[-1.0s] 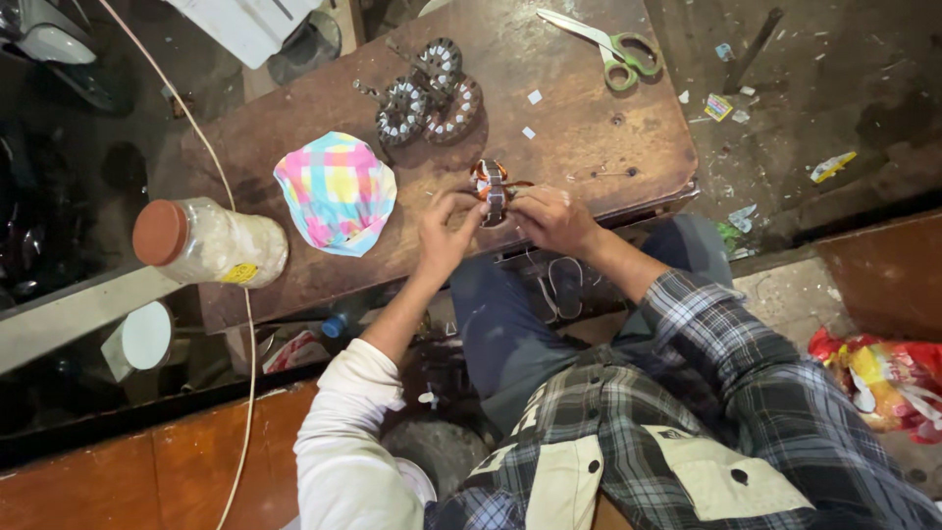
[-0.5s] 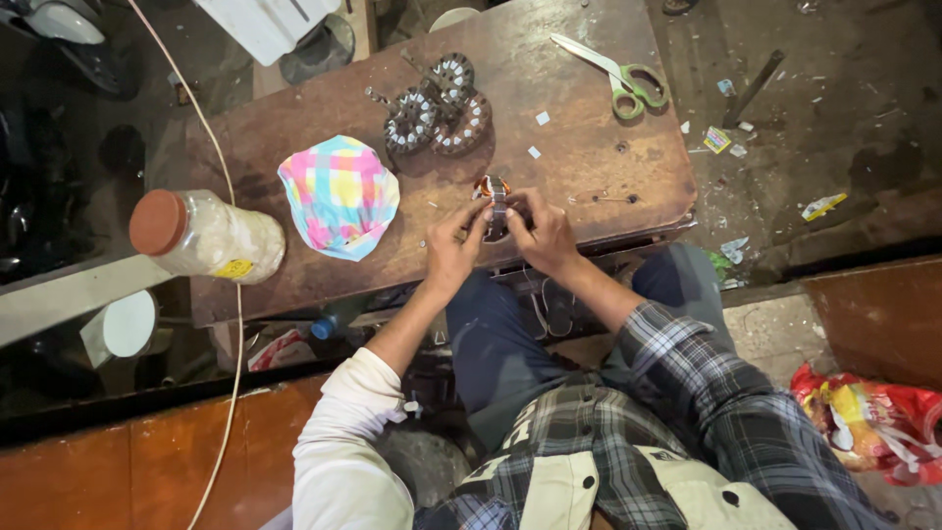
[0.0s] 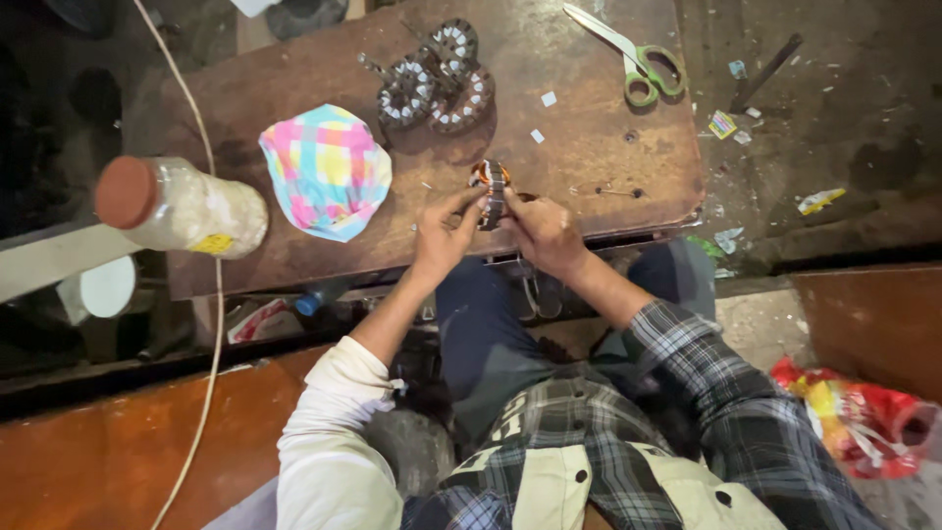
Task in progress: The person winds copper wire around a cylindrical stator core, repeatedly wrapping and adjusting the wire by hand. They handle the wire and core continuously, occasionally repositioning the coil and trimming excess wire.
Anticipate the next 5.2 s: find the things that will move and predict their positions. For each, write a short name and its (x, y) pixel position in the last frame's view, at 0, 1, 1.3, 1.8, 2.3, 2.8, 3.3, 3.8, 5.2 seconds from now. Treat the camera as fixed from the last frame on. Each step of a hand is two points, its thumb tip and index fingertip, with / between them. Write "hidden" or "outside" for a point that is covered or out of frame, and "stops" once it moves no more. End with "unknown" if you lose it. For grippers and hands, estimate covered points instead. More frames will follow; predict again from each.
left hand: (481, 202)/(483, 186) (503, 204)/(484, 179) (509, 228)/(478, 184) (506, 208)/(499, 193) (494, 206)/(494, 195) (488, 181)/(479, 179) (504, 197)/(499, 189) (507, 200)/(502, 190) (499, 192)/(496, 176)
right hand: (505, 220)/(505, 189) (550, 164)/(528, 159) (587, 170)/(533, 167) (587, 165)/(528, 161) (523, 202)/(523, 174) (501, 183)/(500, 165) (512, 197)/(511, 184) (519, 199)/(519, 189) (513, 193)/(513, 184)

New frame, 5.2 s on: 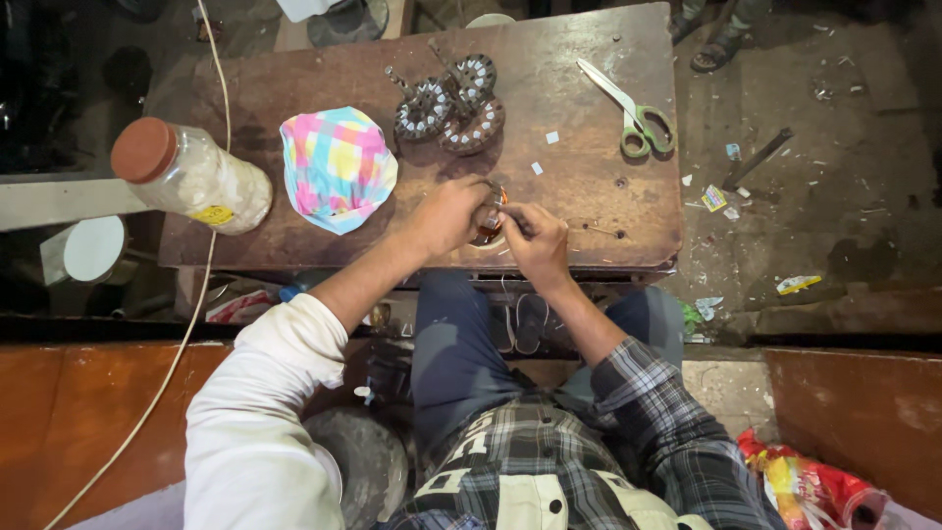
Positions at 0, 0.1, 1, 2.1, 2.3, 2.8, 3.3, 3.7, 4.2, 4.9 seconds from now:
left hand: (490, 213)/(490, 198) (484, 211)/(490, 200) (483, 217)/(491, 206) (483, 219)/(490, 184) (483, 219)/(490, 183) (489, 218)/(492, 183) (482, 217)/(493, 184) (438, 208)/(437, 173) (440, 215)/(427, 189) (444, 219)/(433, 199)
right hand: (503, 215)/(505, 207) (503, 216)/(505, 209) (503, 223)/(506, 216) (505, 230)/(507, 226) (504, 228)/(504, 225) (511, 232)/(510, 227) (509, 227)/(510, 228) (549, 226)/(556, 221) (552, 141)/(543, 121) (530, 140)/(532, 121)

